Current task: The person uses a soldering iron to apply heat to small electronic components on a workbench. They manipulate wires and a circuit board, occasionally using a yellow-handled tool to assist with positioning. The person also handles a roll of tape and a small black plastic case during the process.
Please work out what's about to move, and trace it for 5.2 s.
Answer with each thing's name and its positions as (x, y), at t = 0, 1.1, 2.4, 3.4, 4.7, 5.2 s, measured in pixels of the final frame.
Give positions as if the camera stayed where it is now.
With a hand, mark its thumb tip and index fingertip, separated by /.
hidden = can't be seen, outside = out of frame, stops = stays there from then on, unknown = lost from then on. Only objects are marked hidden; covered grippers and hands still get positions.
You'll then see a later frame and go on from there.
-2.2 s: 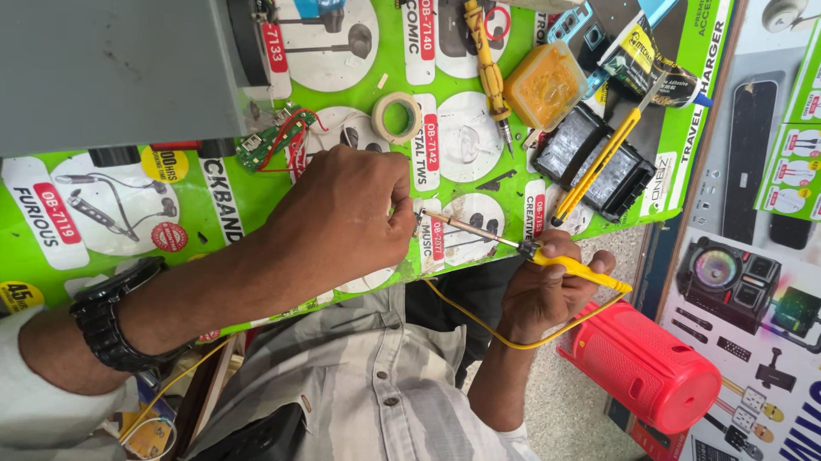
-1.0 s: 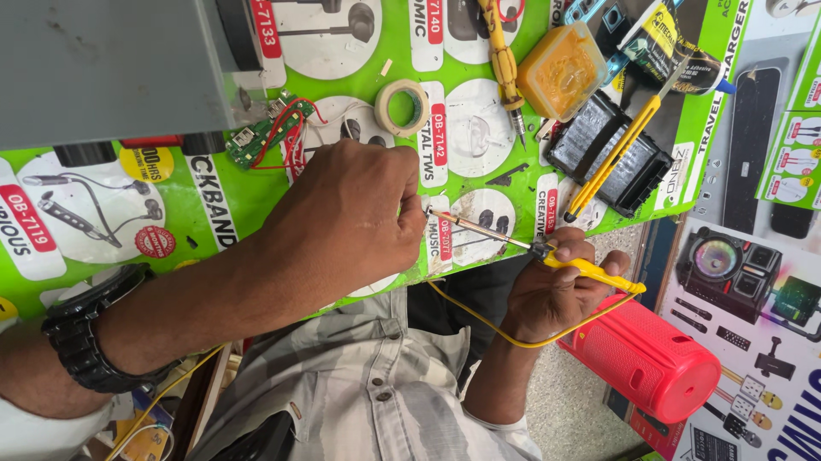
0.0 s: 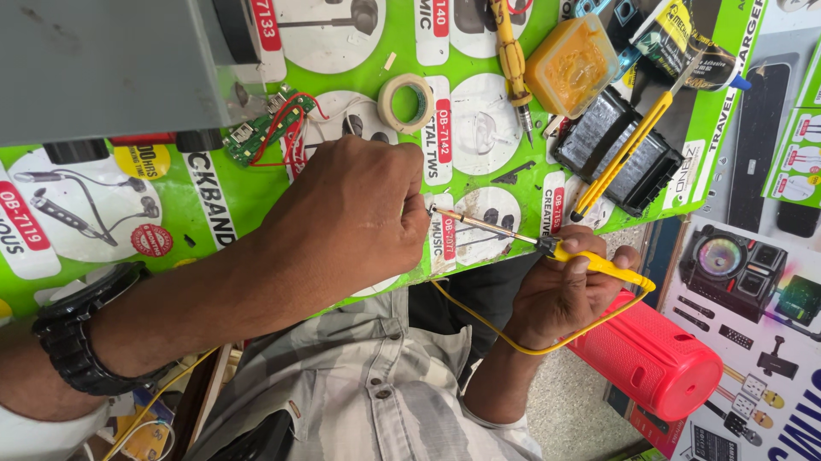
left hand: (413, 196)/(394, 203) (408, 198)/(390, 202) (410, 198)/(393, 199) (410, 202)/(391, 202) (409, 202)/(394, 196) (404, 214)/(392, 200)
right hand: (586, 259)/(618, 255) (595, 267)/(621, 255) (585, 268)/(627, 255) (600, 270)/(621, 263) (589, 275)/(631, 256) (588, 269)/(627, 258)

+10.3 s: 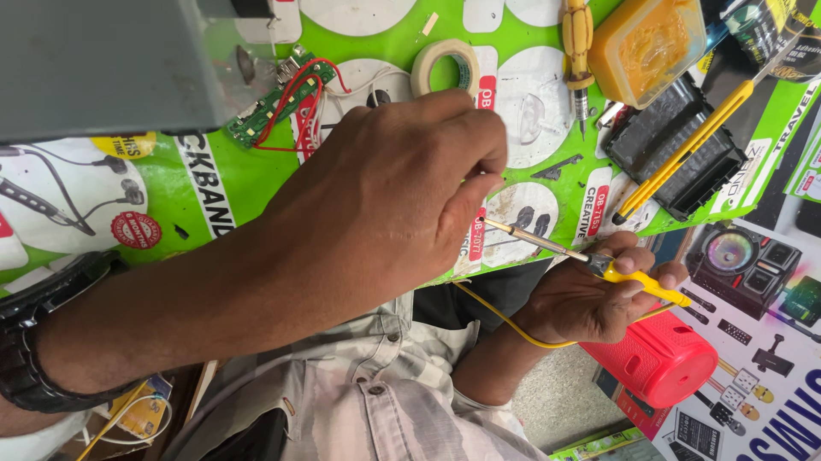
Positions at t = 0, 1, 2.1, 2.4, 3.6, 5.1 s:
left hand: (486, 184)/(474, 175) (497, 211)/(475, 172) (436, 191)/(429, 174) (450, 183)/(437, 170) (473, 247)/(456, 219) (547, 311)/(530, 303)
right hand: (630, 282)/(666, 272) (649, 285)/(674, 275) (637, 278)/(670, 272) (624, 279)/(667, 278) (756, 305)/(757, 261) (674, 362)/(672, 326)

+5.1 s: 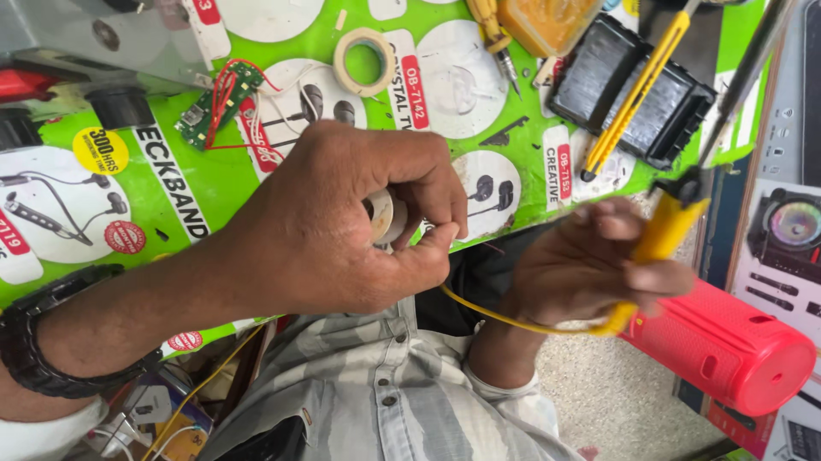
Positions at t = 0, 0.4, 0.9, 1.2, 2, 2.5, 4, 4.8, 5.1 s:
small white spool of solder wire: (385, 216) (409, 245) (416, 261) (413, 260) (411, 265) (411, 265) hidden hidden hidden
left hand: (447, 240)/(423, 231) (469, 269)/(457, 259) (496, 287)/(495, 265) (479, 279)/(475, 267) (476, 286)/(471, 276) (474, 288)/(471, 278) (429, 231)/(427, 216) (361, 188)/(369, 166) (363, 187)/(358, 169)
right hand: (635, 301)/(635, 270) (496, 273)/(567, 300) (512, 287)/(556, 300) (511, 277)/(559, 297) (514, 276)/(556, 294) (513, 285)/(543, 299) (629, 269)/(672, 262) (709, 246)/(690, 210) (705, 240)/(683, 203)

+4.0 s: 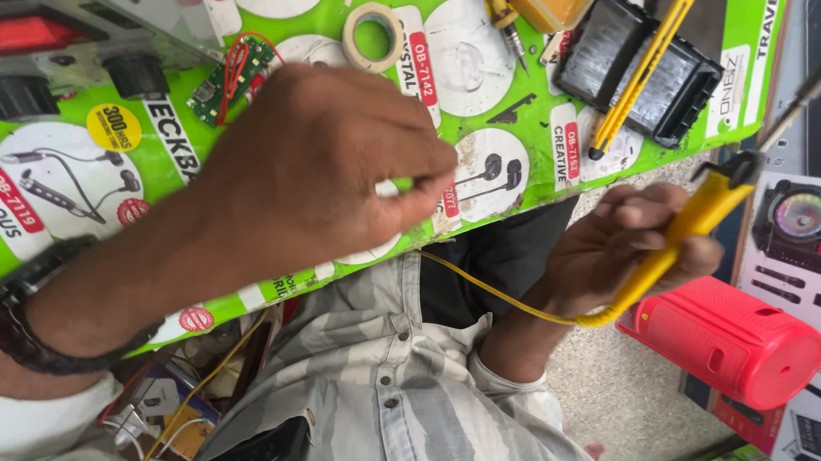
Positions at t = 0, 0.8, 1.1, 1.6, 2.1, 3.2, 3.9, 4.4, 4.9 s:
left hand: (434, 200)/(431, 183) (364, 163)/(371, 139) (366, 162)/(360, 142) (358, 157)/(346, 151) (358, 159)/(341, 158) (359, 156)/(341, 160) (357, 157)/(341, 166) (362, 167)/(353, 176) (369, 170)/(353, 180)
right hand: (636, 246)/(680, 237) (718, 222)/(698, 186) (714, 215)/(690, 178) (683, 232)/(645, 201) (680, 222)/(640, 200) (677, 206)/(667, 171) (610, 205)/(661, 181) (602, 209)/(647, 191) (607, 206)/(649, 188)

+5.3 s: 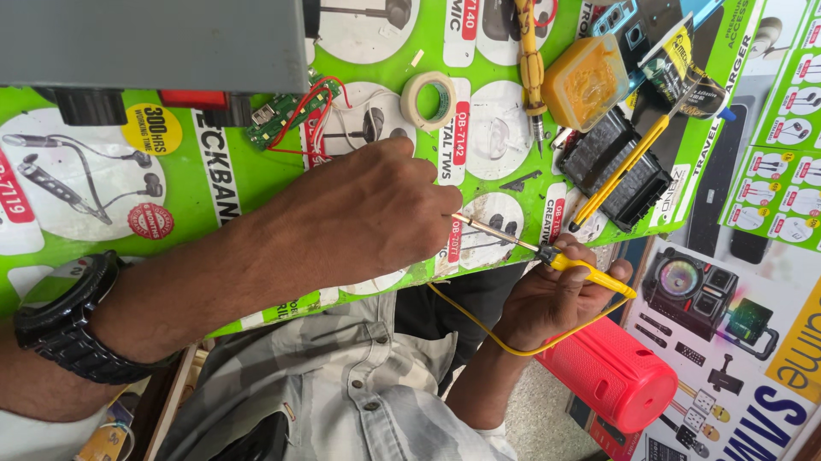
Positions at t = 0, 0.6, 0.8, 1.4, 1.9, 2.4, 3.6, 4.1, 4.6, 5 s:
left hand: (410, 221)/(393, 228) (405, 215)/(391, 221) (405, 215)/(393, 223) (405, 220)/(391, 227) (404, 221)/(389, 227) (403, 220)/(388, 226) (398, 220)/(387, 226) (401, 222)/(391, 226) (404, 224)/(393, 229) (413, 220)/(405, 215)

